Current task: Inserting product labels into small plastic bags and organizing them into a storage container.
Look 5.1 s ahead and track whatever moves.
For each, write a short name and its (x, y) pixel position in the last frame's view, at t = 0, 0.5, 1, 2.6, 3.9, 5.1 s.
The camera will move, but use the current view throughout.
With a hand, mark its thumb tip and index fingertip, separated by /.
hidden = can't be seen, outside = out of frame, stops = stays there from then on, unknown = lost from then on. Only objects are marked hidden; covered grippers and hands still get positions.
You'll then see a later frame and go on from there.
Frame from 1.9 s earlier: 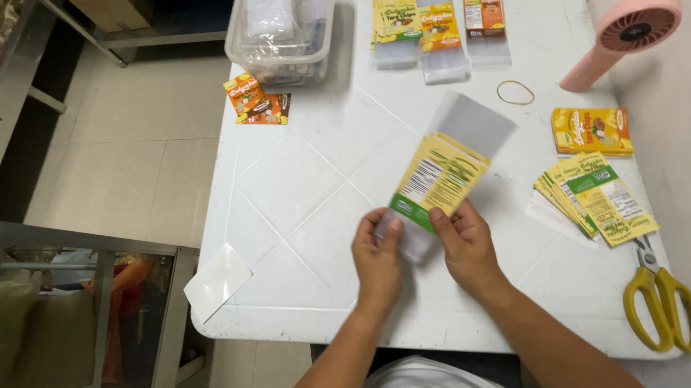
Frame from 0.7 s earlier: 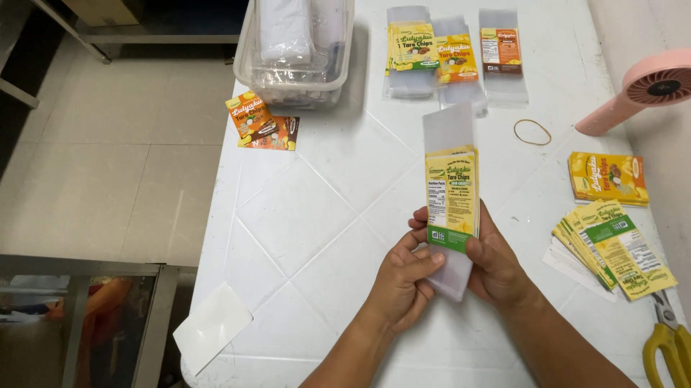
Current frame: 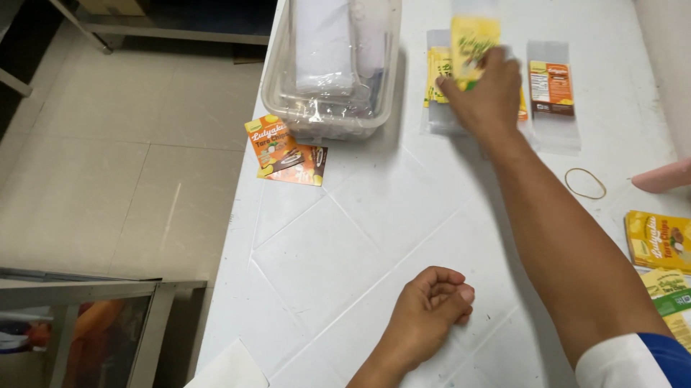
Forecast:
stack of clear pouches with yellow-green labels: (475, 48) (461, 100) stops
white backing paper: (230, 371) (230, 371) (208, 377) hidden hidden hidden
stack of yellow-green labels: (672, 302) hidden hidden hidden (640, 295) (568, 342)
left hand: (469, 290)/(464, 285) (444, 295)/(435, 269) outside unknown
right hand: (440, 80)/(481, 65) (456, 215)/(470, 189) (520, 313)/(529, 285) (514, 309)/(520, 286) (668, 324)/outside outside/(634, 352)

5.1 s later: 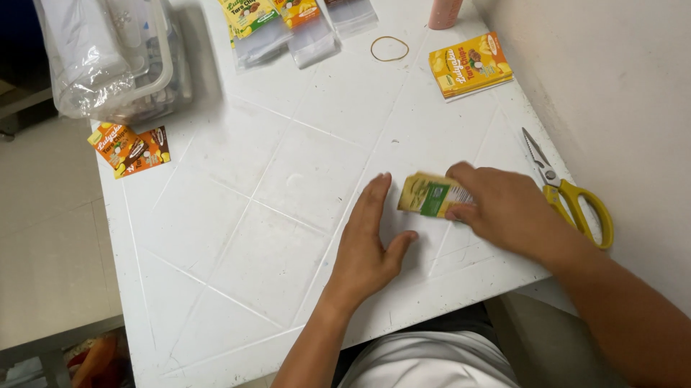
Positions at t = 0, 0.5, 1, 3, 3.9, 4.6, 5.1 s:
stack of yellow-green labels: (437, 197) (432, 227) (417, 232) (348, 171) (454, 294) (483, 269) (473, 265)
small clear plastic bag: hidden hidden hidden outside (354, 211) (354, 186) (348, 201)
left hand: (412, 231)/(387, 173) (406, 244)/(406, 207) (395, 254)/(408, 219) (332, 177)/(337, 171) (427, 302)/(409, 281) (409, 249)/(411, 244) (414, 263)/(421, 253)
right hand: (451, 212)/(453, 178) (454, 235)/(442, 201) (438, 232)/(423, 212) (321, 13)/(322, 3) (477, 290)/(477, 276) (497, 266)/(499, 261) (488, 258)/(489, 252)

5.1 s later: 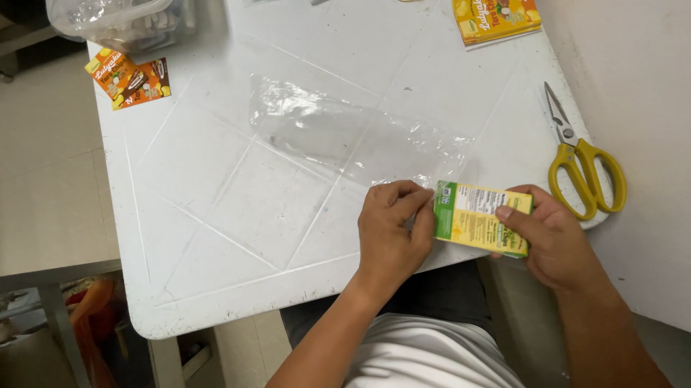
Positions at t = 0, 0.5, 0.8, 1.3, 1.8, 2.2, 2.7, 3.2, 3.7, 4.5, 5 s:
stack of yellow-green labels: (483, 218) (492, 218) (477, 215) (479, 215) (468, 207) (464, 204) (451, 203) (439, 206) (430, 215) (467, 201) (442, 186)
small clear plastic bag: (360, 135) (357, 148) (359, 148) (354, 157) (313, 246) (316, 194) (314, 173) (294, 256) (296, 252) (317, 210) (356, 137)
left hand: (424, 204)/(432, 195) (415, 202)/(414, 210) (422, 211)/(426, 212) (433, 218)/(430, 222) (428, 218)/(425, 224) (418, 219)/(421, 219) (418, 222)/(416, 214) (395, 209)/(401, 207) (394, 198)/(402, 203) (443, 217)/(452, 206) (429, 232)/(433, 232)
right hand: (500, 210)/(501, 206) (512, 212)/(512, 199) (492, 205)/(495, 201) (490, 208)/(492, 199) (472, 197)/(476, 191) (472, 195)/(476, 191) (455, 204)/(460, 192) (450, 211)/(457, 198) (440, 228)/(440, 212) (461, 209)/(451, 194) (462, 193)/(468, 183)

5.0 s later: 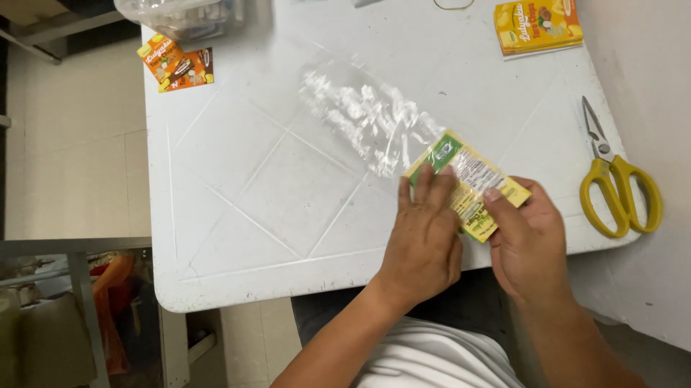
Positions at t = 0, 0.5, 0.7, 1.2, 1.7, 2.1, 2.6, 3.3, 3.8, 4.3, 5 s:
stack of yellow-green labels: (468, 184) (405, 182) (365, 190) (416, 189) (403, 228) (426, 226) (376, 178) (422, 145) (423, 143) (420, 143) (419, 150)
small clear plastic bag: (387, 129) (362, 184) (364, 187) (466, 188) (415, 143) (424, 159) (372, 175) (420, 154) (420, 157) stops
pack of clear plastic pouches: hidden hidden hidden hidden hidden hidden outside outside outside (198, 218) (198, 218)
clear plastic storage container: (180, 16) (180, 16) (180, 16) (180, 16) (180, 16) (180, 16) (180, 16) (180, 16) (180, 16) (180, 16) outside
clear plastic container lid: (173, 6) (173, 6) (173, 6) (173, 6) (173, 6) (173, 6) (173, 6) (173, 6) (173, 6) (173, 6) outside
left hand: (452, 227)/(456, 227) (454, 214)/(462, 212) (449, 211)/(465, 210) (353, 219)/(310, 128) (383, 180)/(405, 182) (407, 234)/(414, 237) (346, 183)/(331, 148) outside outside (162, 248)/(130, 243) outside
right hand: (487, 193)/(494, 184) (458, 206)/(450, 209) (471, 183)/(457, 179) (430, 69)/(407, 47) (400, 132)/(409, 67) (425, 96)/(431, 102) (416, 197)/(389, 156) (430, 165)/(434, 146) (433, 166)/(434, 148) (430, 164)/(431, 146) (429, 170)/(432, 151)

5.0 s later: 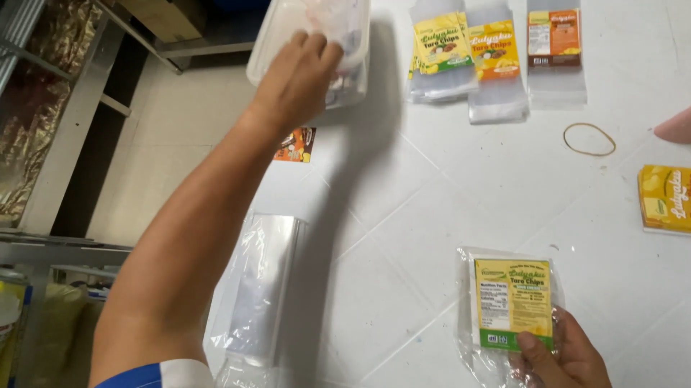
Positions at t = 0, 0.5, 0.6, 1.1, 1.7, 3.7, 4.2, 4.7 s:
stack of yellow-green labels: (514, 304) (584, 316) (622, 341) (627, 368) (575, 341) (576, 320) stops
small clear plastic bag: (509, 314) (572, 326) (610, 352) (619, 379) (570, 360) (574, 327) stops
clear plastic storage container: (313, 52) (401, 237) (416, 270) (413, 276) stops
clear plastic container lid: (311, 39) (401, 233) (416, 264) (147, 260) (255, 312) stops
orange-brown labels: (296, 145) (296, 145) (296, 145) (296, 145) (296, 145) (295, 150) (297, 155) (295, 161)
bag of labels marked 200 grams: hidden (373, 222) (386, 248) stops
left hand: (322, 73)/(324, 67) (434, 333)/(441, 352) (436, 385)/outside (57, 365)/(44, 366) (170, 373)/(145, 360) (300, 158)/(275, 135) (302, 160)/(276, 112) (295, 161)/(279, 147)
right hand: (522, 333)/(527, 305) (579, 338)/(588, 325) (612, 358)/(622, 345) (624, 382)/(634, 365) (627, 361)/(654, 346) unknown

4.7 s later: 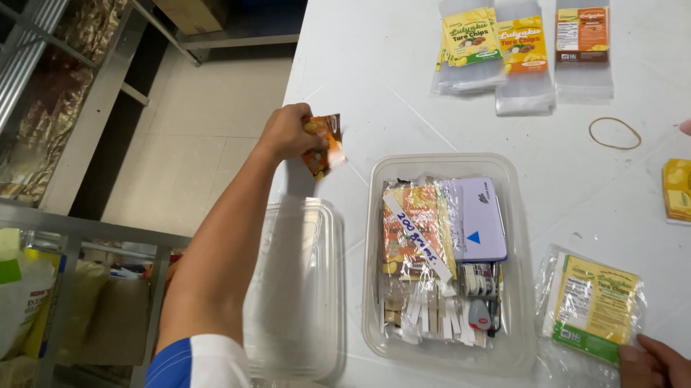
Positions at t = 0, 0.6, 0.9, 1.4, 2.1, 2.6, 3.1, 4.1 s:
orange-brown labels: (324, 144) (493, 300) (515, 326) (448, 248) (411, 220) (400, 203) (396, 197) (399, 224)
bag of labels marked 200 grams: (417, 233) (417, 233) (417, 233) (417, 233) (433, 240) (418, 209) (414, 206) (421, 239)
left hand: (323, 144)/(309, 130) (442, 308)/(442, 292) (463, 352)/(439, 299) (393, 292)/(379, 244) (404, 267)/(407, 273) (393, 228)/(391, 234) (386, 222)/(389, 227) (421, 273)/(428, 246)
right hand: (621, 348)/(641, 338) (552, 352)/(542, 305) (524, 323)/(533, 295) (446, 240)/(466, 201) (605, 301)/(606, 280) (446, 306)/(439, 293) (398, 287)/(403, 279) outside

